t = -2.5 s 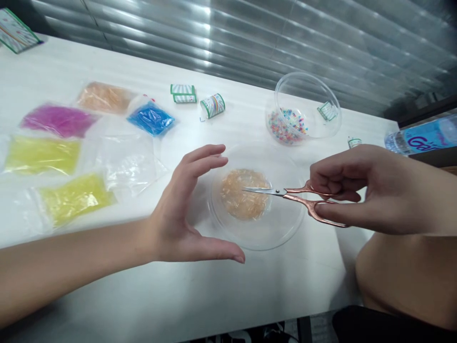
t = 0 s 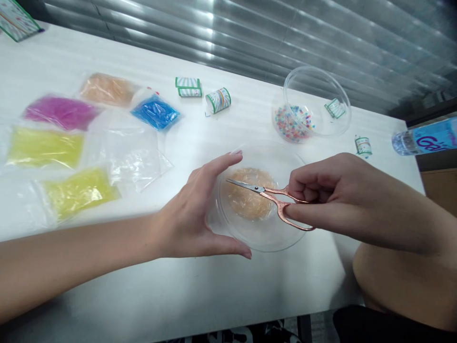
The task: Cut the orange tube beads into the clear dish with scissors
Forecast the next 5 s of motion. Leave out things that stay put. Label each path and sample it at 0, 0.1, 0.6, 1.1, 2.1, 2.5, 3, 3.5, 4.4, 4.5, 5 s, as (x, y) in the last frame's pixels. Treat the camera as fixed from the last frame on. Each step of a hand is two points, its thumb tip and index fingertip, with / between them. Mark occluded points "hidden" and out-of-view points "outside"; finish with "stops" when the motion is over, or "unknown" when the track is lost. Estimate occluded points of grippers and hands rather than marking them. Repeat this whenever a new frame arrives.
rose-gold scissors: (272, 194) (271, 194) (300, 194) (307, 203) (301, 207) (299, 208) (303, 210) (315, 212) (292, 212) (291, 212) (310, 210)
left hand: (245, 263)/(245, 156) (244, 263)/(244, 156) (244, 270)/(245, 163) (230, 210)/(231, 196) (235, 208)/(235, 200) (235, 210)/(235, 200) (238, 218)/(237, 193) (244, 268)/(244, 170) (245, 250)/(252, 174) (245, 251)/(252, 173) (247, 278)/(249, 173)
right hand: (292, 210)/(312, 218) (291, 210)/(311, 218) (310, 216)/(339, 221) (321, 219)/(359, 219) (320, 236)/(349, 218) (322, 239)/(350, 216) (325, 239)/(354, 225) (331, 229)/(374, 226) (305, 233)/(337, 226) (305, 233)/(337, 226) (332, 240)/(373, 229)

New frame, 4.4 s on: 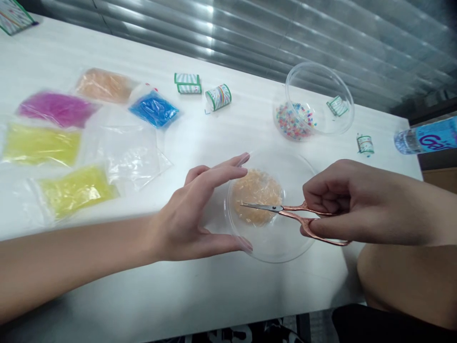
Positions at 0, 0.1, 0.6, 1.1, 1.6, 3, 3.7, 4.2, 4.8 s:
rose-gold scissors: (293, 212) (292, 212) (312, 210) (313, 210) (313, 212) (309, 210) (298, 199) (275, 204) (273, 204)
clear dish with orange beads: (268, 203) (268, 203) (260, 195) stops
left hand: (245, 249)/(253, 173) (245, 250)/(253, 172) (248, 278)/(250, 171) (240, 225)/(239, 196) (236, 209)/(237, 198) (245, 226)/(245, 187) (247, 263)/(245, 169) (249, 274)/(251, 183) (251, 276)/(252, 184)
right hand: (306, 232)/(339, 226) (306, 233)/(339, 226) (334, 241)/(376, 230) (338, 246)/(375, 228) (330, 240)/(369, 231) (329, 239)/(361, 228) (311, 230)/(342, 225) (284, 222)/(316, 232) (282, 220)/(316, 235)

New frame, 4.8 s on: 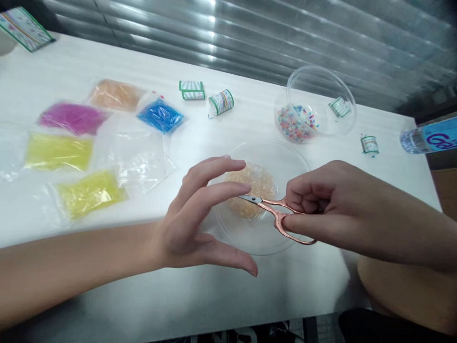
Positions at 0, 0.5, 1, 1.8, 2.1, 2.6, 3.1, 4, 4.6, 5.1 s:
rose-gold scissors: (271, 206) (307, 210) (307, 214) (300, 214) (306, 207) (292, 200) (274, 201) (269, 201) (314, 208) (307, 214)
left hand: (250, 275)/(250, 188) (239, 227)/(238, 189) (232, 211)/(232, 203) (234, 218)/(234, 204) (248, 260)/(236, 166) (246, 263)/(234, 166) (245, 276)/(239, 179) (242, 277)/(238, 177) (228, 208)/(229, 183) (227, 204)/(228, 197)
right hand: (280, 221)/(313, 236) (326, 246)/(364, 230) (325, 247)/(354, 233) (320, 251)/(349, 234) (320, 230)/(354, 230) (306, 224)/(333, 225) (286, 214)/(308, 221) (285, 209)/(302, 221) (322, 240)/(348, 234) (318, 243)/(348, 234)

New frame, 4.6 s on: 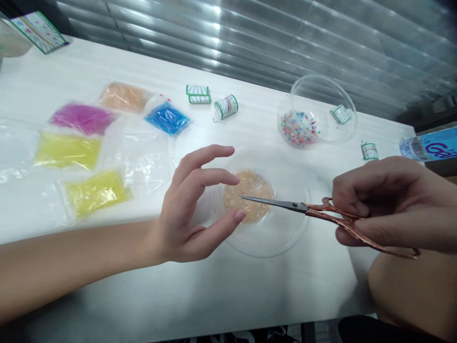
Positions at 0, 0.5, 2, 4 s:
rose-gold scissors: (323, 212) (316, 217) (307, 218) (322, 214)
left hand: (237, 209)/(240, 184) (236, 206)/(238, 198) (248, 271)/(250, 163) (249, 237)/(247, 185)
right hand: (333, 243)/(359, 238) (328, 247)/(359, 238) (325, 243)/(357, 249) (339, 242)/(371, 241)

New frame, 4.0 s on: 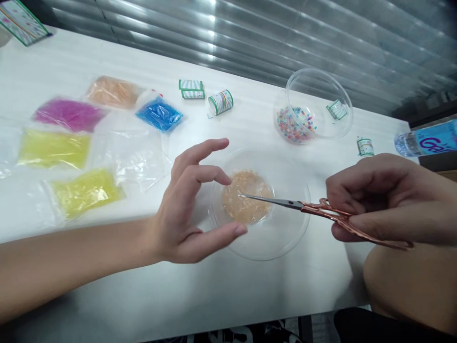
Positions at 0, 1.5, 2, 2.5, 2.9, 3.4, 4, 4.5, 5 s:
rose-gold scissors: (317, 210) (306, 222) (307, 215) (293, 218) (283, 221) (282, 218) (283, 227) (303, 209) (312, 214)
clear dish with orange beads: (258, 203) (258, 203) (258, 203) (259, 207) (258, 215) (259, 217) (259, 217) (261, 210) (261, 210)
left hand: (244, 235)/(240, 182) (242, 230)/(235, 208) (243, 282)/(245, 168) (248, 262)/(243, 168) (245, 264)/(251, 176) (243, 269)/(256, 178) (243, 271)/(255, 179) (237, 255)/(252, 179) (244, 228)/(230, 201)
right hand: (333, 238)/(365, 236) (328, 267)/(360, 247) (321, 245)/(339, 236) unknown

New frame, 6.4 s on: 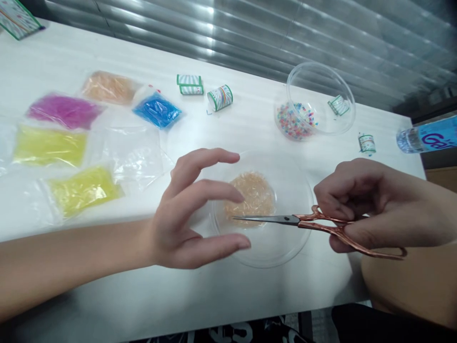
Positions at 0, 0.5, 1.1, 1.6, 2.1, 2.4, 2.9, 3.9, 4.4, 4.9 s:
rose-gold scissors: (313, 222) (308, 212) (275, 208) (274, 208) (321, 212) (316, 213) (313, 214) (313, 215) (332, 217) (366, 218)
left hand: (243, 243)/(241, 200) (242, 290)/(248, 167) (245, 281)/(250, 171) (244, 289)/(250, 173) (237, 214)/(240, 196) (238, 214)/(235, 207) (242, 218)/(239, 207) (245, 217)/(244, 210) (255, 215)/(260, 207) (263, 203)/(291, 207)
right hand: (330, 242)/(371, 226) (323, 228)/(363, 235) (290, 222)/(319, 230) (288, 219)/(314, 231) (338, 241)/(374, 222) (333, 242)/(369, 222) (329, 246)/(366, 222) (330, 241)/(369, 237) (354, 242)/(399, 235) (380, 237)/(443, 240)

